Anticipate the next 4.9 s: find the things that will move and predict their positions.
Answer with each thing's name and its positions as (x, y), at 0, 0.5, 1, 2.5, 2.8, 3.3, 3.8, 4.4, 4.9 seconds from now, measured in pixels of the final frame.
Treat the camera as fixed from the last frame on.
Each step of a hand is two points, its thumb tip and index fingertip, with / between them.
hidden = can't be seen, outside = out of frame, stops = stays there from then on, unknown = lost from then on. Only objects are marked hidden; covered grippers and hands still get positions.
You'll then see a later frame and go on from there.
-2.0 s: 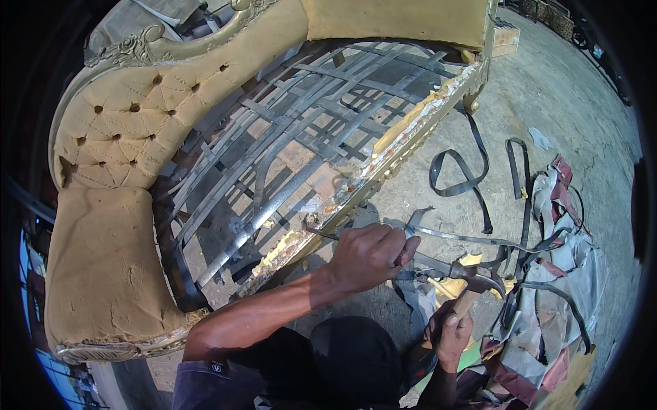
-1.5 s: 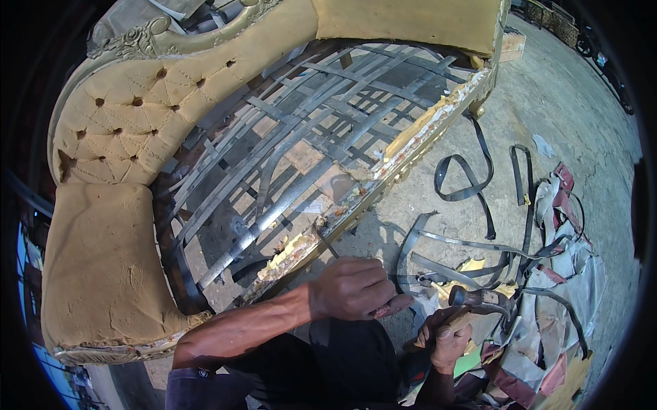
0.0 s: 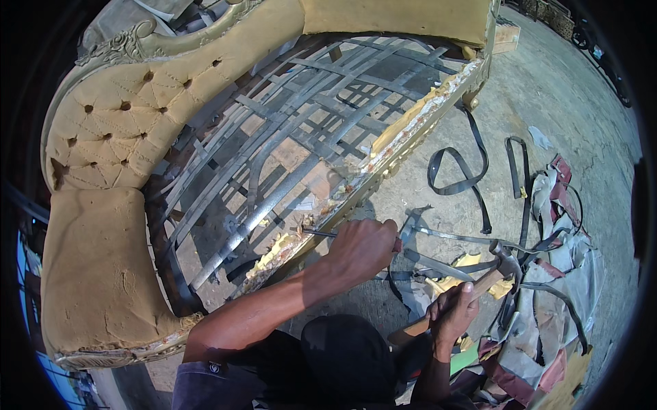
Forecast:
screwdriver with red handle: (349, 239) (309, 314) (328, 341) (412, 322) (403, 325) (394, 332) (395, 321) (404, 331) (397, 326)
claw hammer with wooden handle: (483, 284) (465, 278) (460, 276) stops
pincers with long yellow handles: hidden hidden (442, 295) (320, 175) (330, 177) (406, 195) (361, 184) (296, 184) (377, 202)
left hand: (386, 247)/(384, 244) (378, 334)/(361, 322) (388, 363)/(374, 349) (443, 360)/(441, 357) (434, 360)/(433, 355) (430, 365)/(431, 356) (436, 350)/(435, 343) (429, 369)/(430, 365) (431, 362)/(427, 359)
right hand: (466, 284)/(450, 297) (457, 285)/(467, 277) (439, 316)/(446, 293) (333, 171)/(316, 163) (326, 194)/(318, 172) (426, 197)/(428, 179) (379, 190)/(374, 173) (316, 192)/(311, 177) (392, 202)/(392, 185)

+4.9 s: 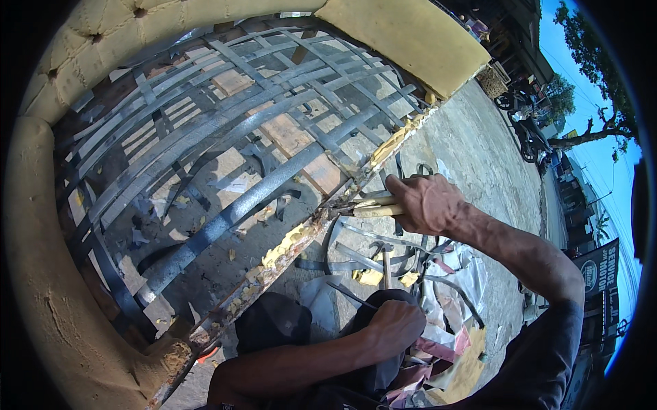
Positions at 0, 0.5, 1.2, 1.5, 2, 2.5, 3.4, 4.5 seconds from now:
pincers with long yellow handles: (380, 204) (371, 187) (389, 185) (376, 186) (364, 242) (394, 197) (383, 226) (386, 198)
right hand: (397, 207)/(396, 193) (395, 203)/(387, 185) (368, 202)/(378, 193) (366, 200)/(378, 186) (358, 253)/(364, 242) (381, 219)/(367, 199) (372, 231)/(389, 225) (358, 223)/(364, 201)

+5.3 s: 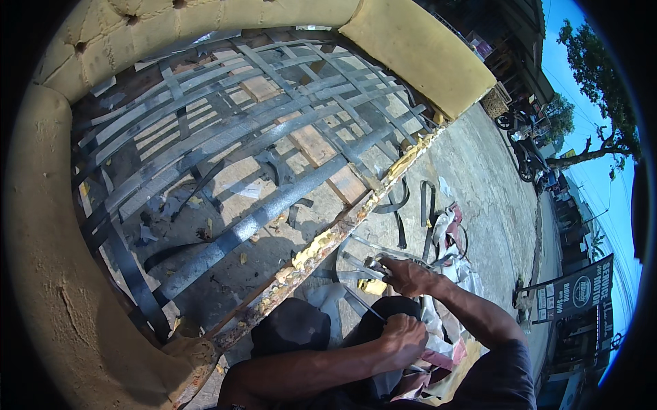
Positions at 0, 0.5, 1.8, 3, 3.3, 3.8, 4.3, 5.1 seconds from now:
screwdriver with red handle: (380, 317) (376, 312) (380, 318) (381, 316) (378, 314) (381, 316) (376, 344) (348, 297)
pincers with long yellow handles: (395, 271) (380, 183) (389, 208) (427, 221) (389, 205) (394, 213) (391, 330) (369, 305)
left hand: (407, 346)/(404, 344) (403, 339)/(397, 339) (403, 346)/(401, 342) (410, 337)/(405, 335) (404, 339)/(400, 335) (411, 346)/(403, 346) (413, 380)/(409, 374) (389, 333)/(379, 327)
right hand: (382, 278)/(380, 264) (363, 208)/(355, 186) (372, 223)/(375, 203) (399, 229)/(392, 214) (363, 219)/(368, 200) (371, 223)/(373, 217) (372, 327)/(368, 317) (367, 304)/(381, 292)

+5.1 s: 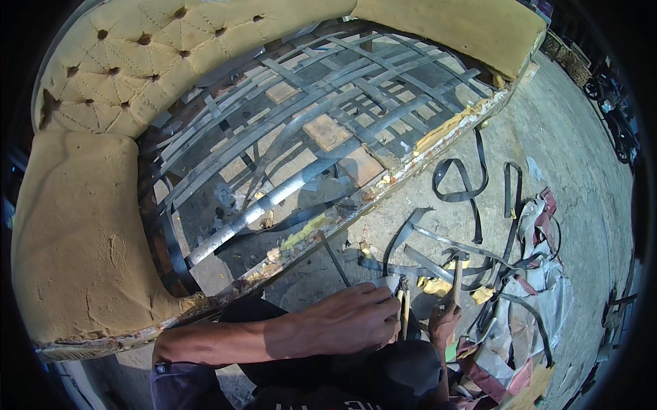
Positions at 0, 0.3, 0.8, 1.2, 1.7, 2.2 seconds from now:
screwdriver with red handle: (351, 288) (365, 272) (372, 262) (374, 253) stops
claw hammer with wooden handle: (457, 284) (463, 281) (486, 269) (454, 309) (448, 307) (446, 303)
left hand: (390, 341)/(379, 330) (403, 326)/(391, 315) (417, 300)/(401, 286) (407, 279)/(401, 271) (402, 274)/(403, 270) (398, 274)/(401, 272)
right hand: (435, 307)/(452, 297) (451, 300)/(462, 297) (465, 289)/(463, 284) (426, 325)/(425, 314) (426, 323)/(423, 314) (432, 322)/(419, 321)

